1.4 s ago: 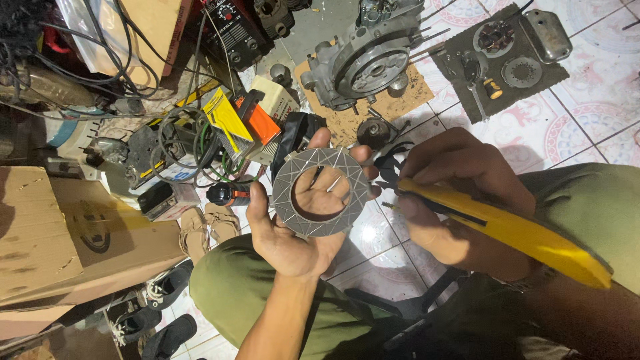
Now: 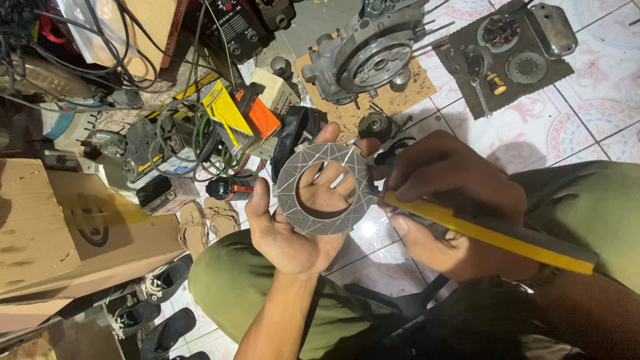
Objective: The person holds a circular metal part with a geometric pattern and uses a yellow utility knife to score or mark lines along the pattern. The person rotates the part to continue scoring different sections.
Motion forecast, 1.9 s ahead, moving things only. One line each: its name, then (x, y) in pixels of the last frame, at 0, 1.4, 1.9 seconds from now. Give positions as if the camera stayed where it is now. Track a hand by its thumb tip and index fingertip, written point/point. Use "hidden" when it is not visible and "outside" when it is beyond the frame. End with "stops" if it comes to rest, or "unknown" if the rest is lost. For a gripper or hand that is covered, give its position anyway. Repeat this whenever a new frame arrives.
yellow utility knife: (488, 233) (429, 276) (428, 279)
left hand: (259, 189)/(326, 143) (283, 183)/(338, 175) (283, 183)/(342, 177)
right hand: (389, 219)/(400, 202) (354, 230)/(352, 224) (358, 243)/(352, 232)

